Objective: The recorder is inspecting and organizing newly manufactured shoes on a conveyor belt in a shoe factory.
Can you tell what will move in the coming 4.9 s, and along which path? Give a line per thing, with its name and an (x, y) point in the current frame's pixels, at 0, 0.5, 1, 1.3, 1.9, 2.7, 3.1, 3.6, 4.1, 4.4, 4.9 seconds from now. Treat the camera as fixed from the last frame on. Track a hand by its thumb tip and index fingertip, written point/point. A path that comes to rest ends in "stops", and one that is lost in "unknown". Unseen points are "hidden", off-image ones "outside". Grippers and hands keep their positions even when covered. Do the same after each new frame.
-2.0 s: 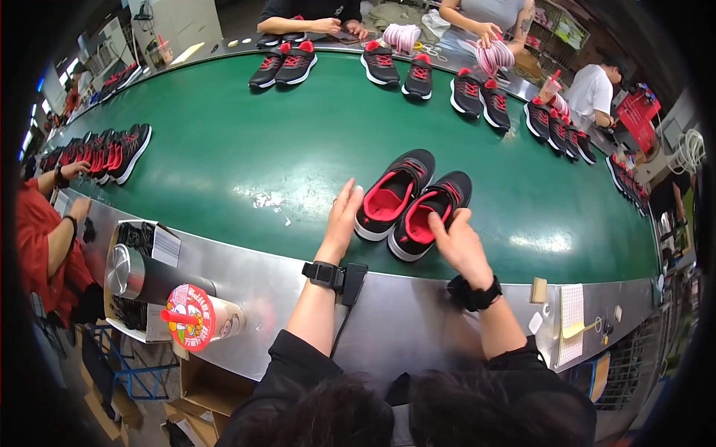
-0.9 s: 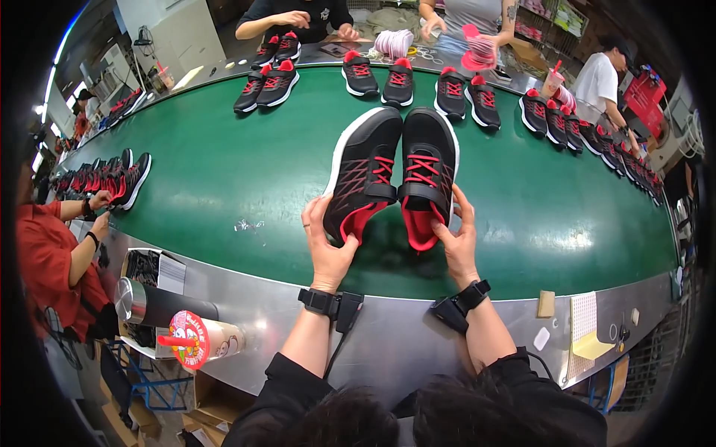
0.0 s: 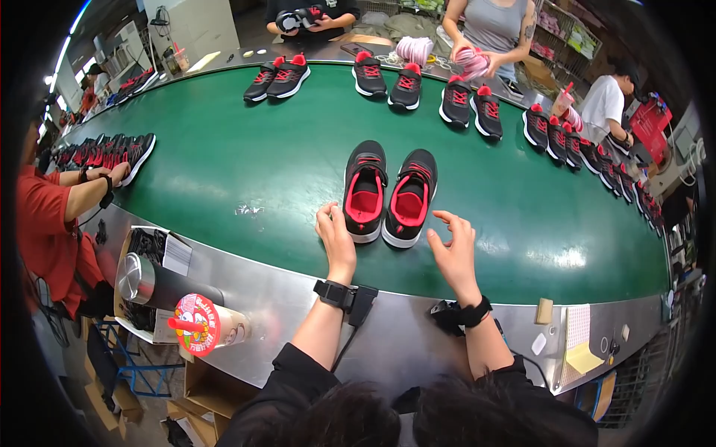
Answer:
black and red sneaker: (365, 190) (353, 182) (157, 142) (144, 162) (144, 162) (144, 162) (144, 162) (144, 162) (144, 162) hidden hidden
black and red sneaker: (409, 198) (400, 186) (180, 141) (171, 151) (171, 151) (171, 151) (171, 151) (171, 151) (171, 151) hidden hidden
black and red sneaker: (405, 86) (405, 86) (405, 86) (405, 86) (405, 86) (392, 88) (436, 199) (426, 199) (407, 185) (416, 168) (418, 170)
black and red sneaker: (369, 75) (369, 75) (369, 75) (369, 75) (369, 75) (353, 96) (466, 256) (453, 228) (455, 205) (471, 192) (476, 182)
left hand: (337, 208)/(337, 204) (318, 215)/(325, 214) (318, 221)/(323, 220) (333, 215)/(336, 215) (376, 224)/(381, 229) (371, 220)/(375, 226) (343, 208)/(343, 206) (402, 207)/(385, 191) (381, 216)/(384, 204) (401, 219)/(406, 195) (400, 230)/(387, 182)
right hand: (426, 235)/(433, 213) (361, 227)/(372, 201) (160, 165)/(160, 120) (223, 150)/(233, 126) (355, 92)/(364, 82) (362, 107)/(377, 100) (495, 198)/(493, 185) (452, 241)/(475, 235) (473, 231)/(470, 217) (483, 229)/(476, 207) (476, 232)/(498, 199)

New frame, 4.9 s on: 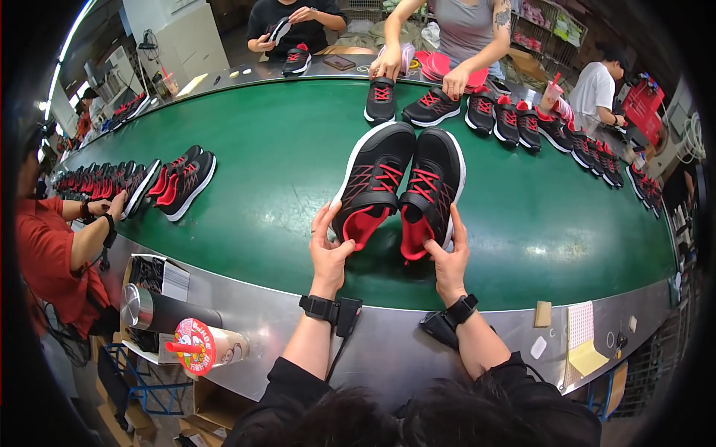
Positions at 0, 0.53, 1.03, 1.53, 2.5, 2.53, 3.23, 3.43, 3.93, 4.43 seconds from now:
black and red sneaker: (371, 184) (381, 180) (368, 206) (307, 193) (140, 192) stops
black and red sneaker: (432, 190) (426, 195) (404, 214) (345, 202) (165, 185) stops
black and red sneaker: (432, 107) (432, 107) (432, 107) (432, 107) (396, 98) (397, 99) (372, 176) (382, 194) (373, 188) (372, 194)
black and red sneaker: (380, 99) (380, 99) (380, 99) (380, 99) (347, 92) (347, 93) (390, 246) (428, 259) (415, 226) (416, 203)
left hand: (353, 244)/(336, 201) (361, 233)/(351, 204) (323, 219)/(337, 220) (290, 239)/(296, 237) (319, 233)/(326, 235) (323, 233)/(329, 235) (285, 238)/(289, 240) (310, 221)/(304, 212) (327, 215)/(317, 198) (357, 222)/(334, 210)
right hand: (429, 241)/(451, 206) (442, 228)/(452, 206) (404, 246)/(417, 222) (305, 225)/(328, 208) (348, 112)/(369, 105) (353, 108)/(376, 102) (443, 213)/(431, 192) (506, 214)/(509, 210) (411, 234)/(419, 241) (418, 222)/(423, 212)

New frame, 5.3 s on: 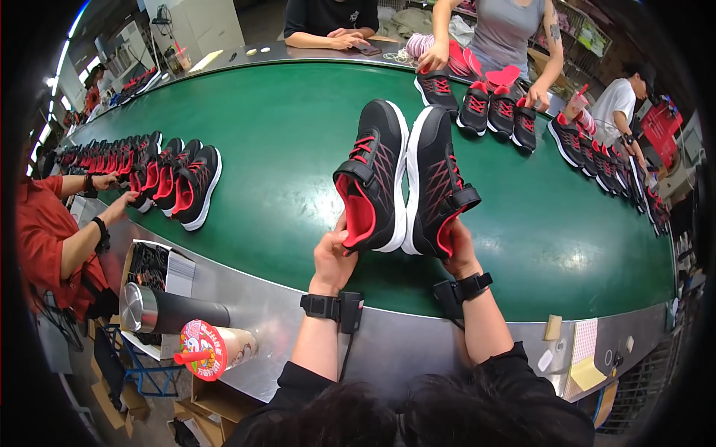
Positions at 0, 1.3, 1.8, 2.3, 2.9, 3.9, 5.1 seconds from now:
black and red sneaker: (373, 177) (370, 192) (362, 188) (184, 177) (165, 184) stops
black and red sneaker: (436, 182) (412, 202) (409, 190) (214, 179) (195, 180) stops
left hand: (339, 230)/(354, 202) (328, 213)/(342, 202) (318, 217)/(324, 219) (311, 224)/(316, 218) (342, 213)/(353, 213) (330, 356)/(334, 354) (329, 338)/(330, 341)
right hand: (442, 221)/(432, 202) (456, 203)/(449, 203) (359, 234)/(376, 209) (194, 197)/(199, 146) (480, 354)/(482, 329) (549, 356)/(547, 342) (450, 112)/(452, 106)

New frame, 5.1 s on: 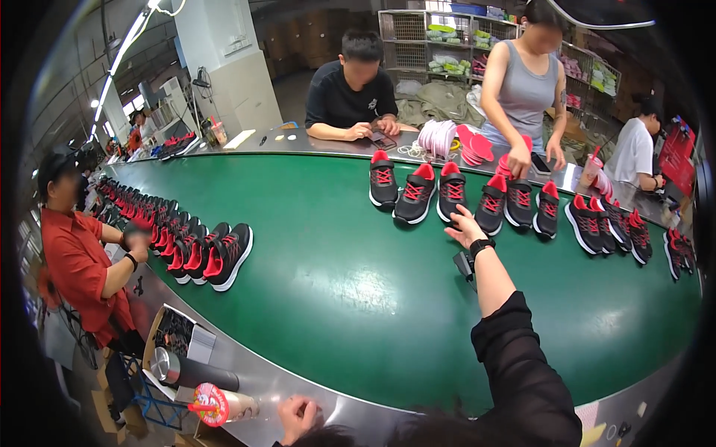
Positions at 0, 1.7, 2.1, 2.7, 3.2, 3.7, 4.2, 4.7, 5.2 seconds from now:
black and red sneaker: (451, 192) (501, 372) (489, 399) (466, 424) (464, 420) (458, 433) (466, 417) (487, 414) (465, 421)
black and red sneaker: (491, 205) (517, 311) (462, 348) (413, 411) (411, 404) (409, 407) (403, 403) (399, 393) (391, 411)
left hand: (313, 404)/(314, 407) outside outside outside outside outside outside/(394, 439) outside/(373, 443) outside
right hand: (451, 215)/(456, 206) (495, 358)/(496, 336) (489, 381)/(478, 383) (503, 413)/(501, 406) (460, 412)/(467, 403) (535, 377)/(543, 378) outside/(481, 427) outside/(520, 424) outside/(502, 422)

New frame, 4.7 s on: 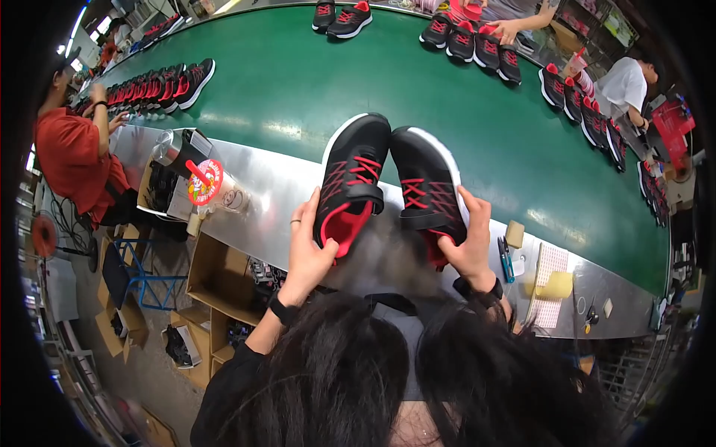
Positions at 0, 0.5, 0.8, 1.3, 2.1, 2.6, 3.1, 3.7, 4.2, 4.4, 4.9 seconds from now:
black and red sneaker: (428, 192) (411, 209) (381, 219) (367, 203) (232, 75) stops
black and red sneaker: (352, 182) (346, 205) (340, 196) (329, 171) (234, 52) stops
black and red sneaker: (435, 31) (435, 31) (435, 31) (435, 31) (435, 31) (435, 31) (412, 42) (486, 191) (477, 182) (470, 200) (456, 211)
black and red sneaker: (461, 41) (461, 41) (461, 41) (461, 41) (461, 41) (461, 41) (443, 40) (487, 145) (479, 146) (444, 165) (412, 209)
left hand: (334, 243)/(321, 194) (335, 253)/(314, 212) (346, 250)/(328, 213) (337, 254)/(328, 224) (414, 138)/(416, 137) (419, 153)/(419, 157) (421, 151)/(418, 157) (408, 198)/(410, 202) (409, 268)/(412, 267) (385, 253)/(385, 244) (398, 234)/(379, 217)
right hand: (442, 232)/(456, 191) (423, 238)/(443, 199) (405, 246)/(402, 232) (402, 248)/(399, 248) (433, 93)/(431, 90) (409, 36)/(414, 32) (425, 51)/(439, 51) (517, 179)/(520, 171) (482, 162)/(475, 158) (478, 192)/(469, 190) (460, 246)/(488, 215)

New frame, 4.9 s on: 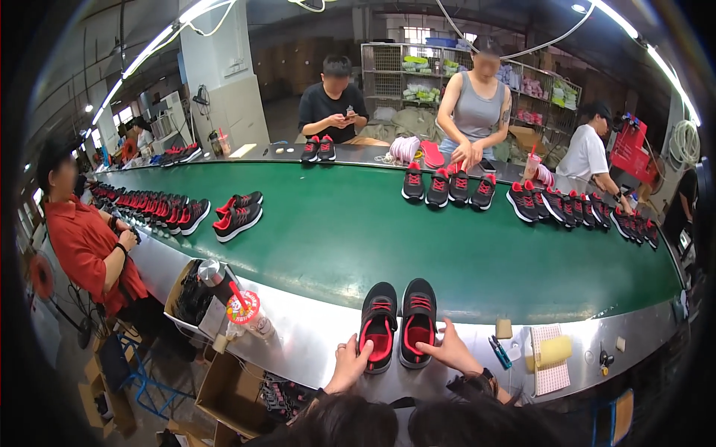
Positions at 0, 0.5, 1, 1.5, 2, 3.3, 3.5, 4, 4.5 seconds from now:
black and red sneaker: (417, 322) (416, 323) (417, 325) (428, 326) (437, 320) (432, 335) (411, 338) (403, 335) (323, 225)
black and red sneaker: (378, 325) (381, 328) (382, 331) (384, 329) (393, 326) (380, 335) (379, 327) (372, 316) (308, 217)
left hand: (369, 345)/(354, 335) (381, 358)/(363, 340) (379, 362)/(363, 342) (379, 357)/(383, 347) (389, 360)/(393, 339) (365, 359)/(354, 342) (361, 350)/(357, 338) (388, 378)/(377, 360) (321, 242)/(322, 218)
right hand: (418, 344)/(444, 318) (418, 340)/(437, 323) (424, 347)/(437, 325) (434, 346)/(426, 344) (448, 344)/(430, 344) (449, 357)/(458, 331) (439, 351)/(428, 350) (434, 363)/(429, 365) (432, 360)/(429, 363)

